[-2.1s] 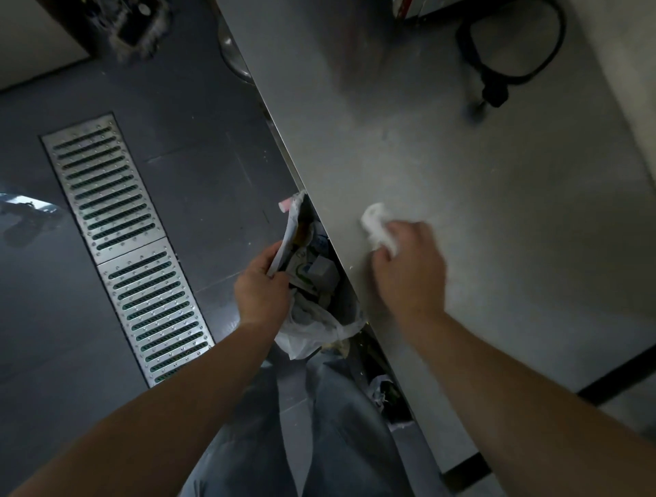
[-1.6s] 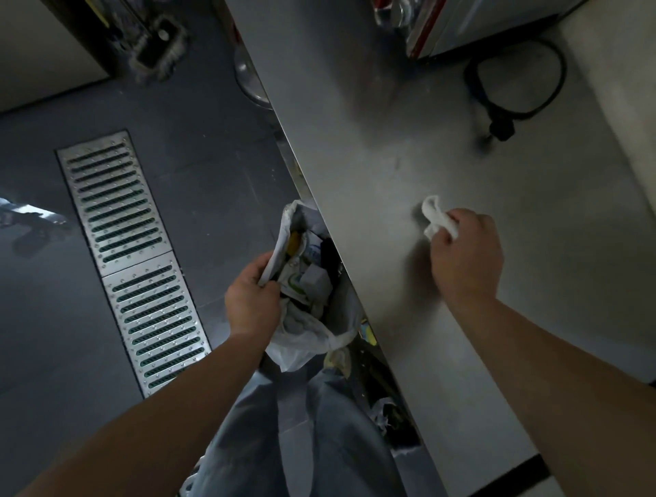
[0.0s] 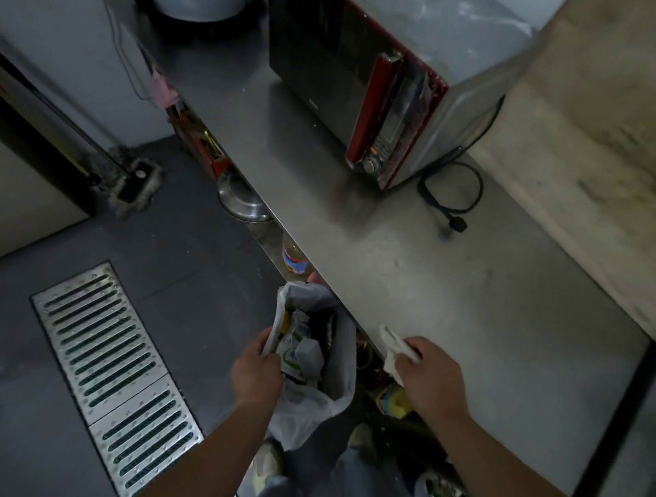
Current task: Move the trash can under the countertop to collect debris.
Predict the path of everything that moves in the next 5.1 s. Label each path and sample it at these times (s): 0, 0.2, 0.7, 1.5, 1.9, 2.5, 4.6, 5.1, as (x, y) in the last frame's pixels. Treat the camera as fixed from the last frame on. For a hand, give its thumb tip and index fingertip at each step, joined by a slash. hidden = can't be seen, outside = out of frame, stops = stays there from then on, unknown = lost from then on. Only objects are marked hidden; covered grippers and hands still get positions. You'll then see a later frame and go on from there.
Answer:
small trash can with white bag liner: (311, 357) (304, 365) (237, 359) (195, 270) (176, 230) (113, 173) (166, 158) (187, 173)
folded white paper towel: (395, 349) (434, 383) (438, 354) (364, 214) (367, 219) (262, 132) (214, 124) (321, 155)
left hand: (270, 356)/(275, 327) (262, 363)/(269, 335) (188, 356)/(197, 337) (129, 253)/(127, 244) (122, 196)/(136, 209) (65, 159)/(77, 156) (134, 144)/(140, 141) unknown
right hand: (402, 354)/(398, 354) (439, 388)/(434, 386) (440, 362)/(436, 361) (371, 224)/(370, 221) (369, 229)/(370, 227) (263, 140)/(263, 138) (215, 126)/(218, 128) (319, 154)/(327, 158)

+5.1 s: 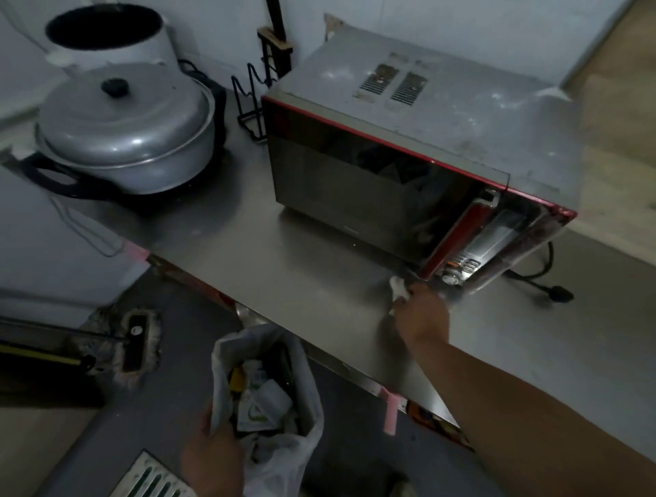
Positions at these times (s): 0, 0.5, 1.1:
small trash can with white bag liner: (254, 373) (283, 377) (241, 371)
folded white paper towel: (399, 291) (416, 272) (328, 232)
right hand: (400, 294)/(404, 290) (413, 281)/(424, 289) (325, 250)/(339, 231)

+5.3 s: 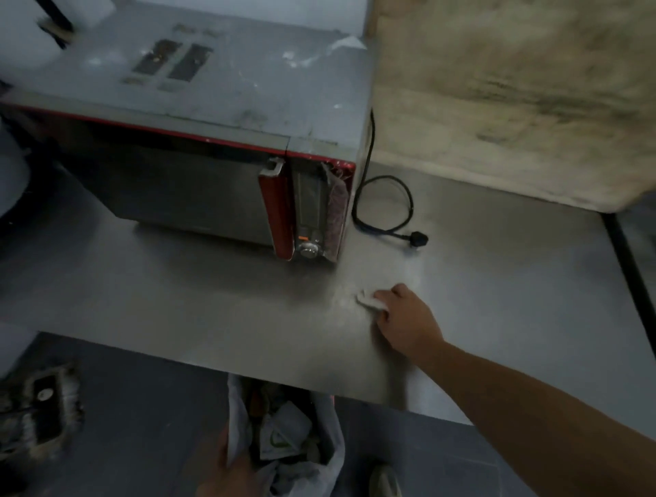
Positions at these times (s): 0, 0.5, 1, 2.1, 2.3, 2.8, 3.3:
folded white paper towel: (370, 301) (352, 391) (414, 465) outside outside outside outside
right hand: (382, 309)/(375, 292) (365, 408)/(357, 389) (414, 470)/(417, 472) outside outside outside outside

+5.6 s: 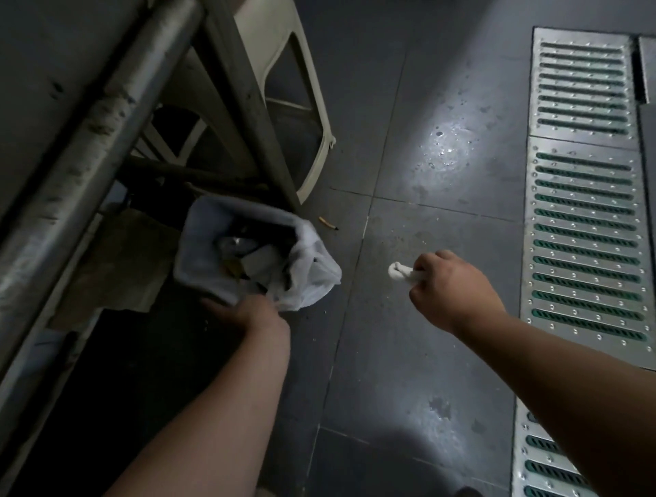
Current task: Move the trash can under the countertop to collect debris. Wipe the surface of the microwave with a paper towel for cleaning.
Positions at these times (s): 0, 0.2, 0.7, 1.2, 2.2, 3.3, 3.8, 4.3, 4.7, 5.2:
small trash can with white bag liner: (254, 254) (264, 245) (266, 244) (266, 244) (266, 244) hidden hidden hidden hidden hidden
folded white paper towel: (404, 273) (403, 266) (452, 270) hidden hidden hidden hidden hidden hidden hidden
left hand: (213, 316)/(210, 292) (243, 262)/(215, 283) (325, 324)/(286, 279) unknown
right hand: (417, 278)/(415, 271) (415, 272)/(413, 265) (479, 273)/(465, 256) unknown

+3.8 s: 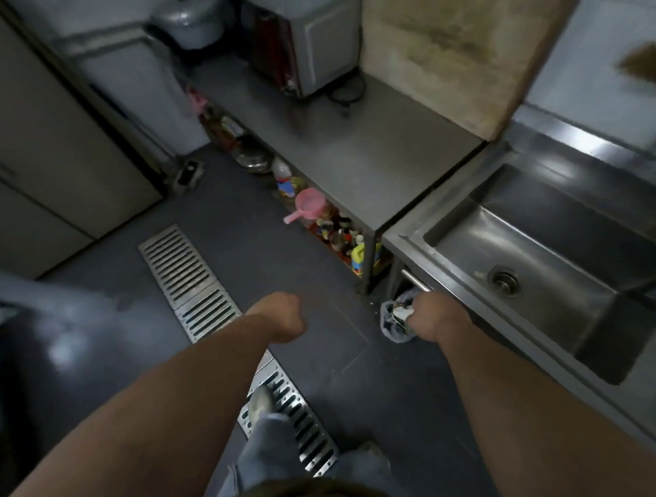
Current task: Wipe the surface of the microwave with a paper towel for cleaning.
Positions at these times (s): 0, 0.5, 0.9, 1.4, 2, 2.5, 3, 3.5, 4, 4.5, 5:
folded white paper towel: (403, 315) (288, 259) (248, 218) (259, 147) (252, 105) (235, 82) (255, 69) (264, 81) (239, 37) outside outside
left hand: (302, 320)/(300, 304) (190, 297)/(195, 285) (175, 235)/(182, 229) (183, 166)/(187, 164) (187, 111)/(191, 114) (193, 82)/(202, 86) (224, 59)/(231, 61) (247, 50)/(255, 57) (231, 12)/(234, 12) outside outside
right hand: (407, 316)/(415, 313) (284, 254)/(299, 257) (243, 213)/(257, 216) (252, 138)/(264, 145) (246, 99)/(255, 100) (236, 77)/(241, 80) (254, 65)/(258, 69) (260, 74)/(268, 81) (237, 33)/(241, 36) outside outside

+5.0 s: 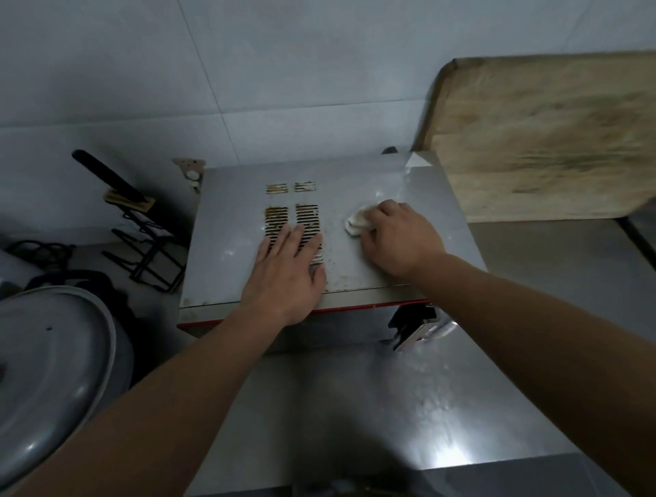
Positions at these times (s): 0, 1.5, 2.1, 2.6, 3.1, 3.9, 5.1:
folded white paper towel: (358, 222) (307, 188) (351, 237) (337, 167) (406, 240) (410, 227) (416, 236)
left hand: (321, 259)/(316, 227) (305, 262)/(298, 235) (313, 260)/(302, 225) (330, 259)/(306, 219) (351, 229)/(321, 196) stops
right hand: (367, 230)/(371, 219) (301, 201)/(303, 191) (350, 252)/(342, 234) (328, 187)/(333, 173) (398, 265)/(399, 240) (397, 259)/(402, 231) (398, 264)/(411, 231)

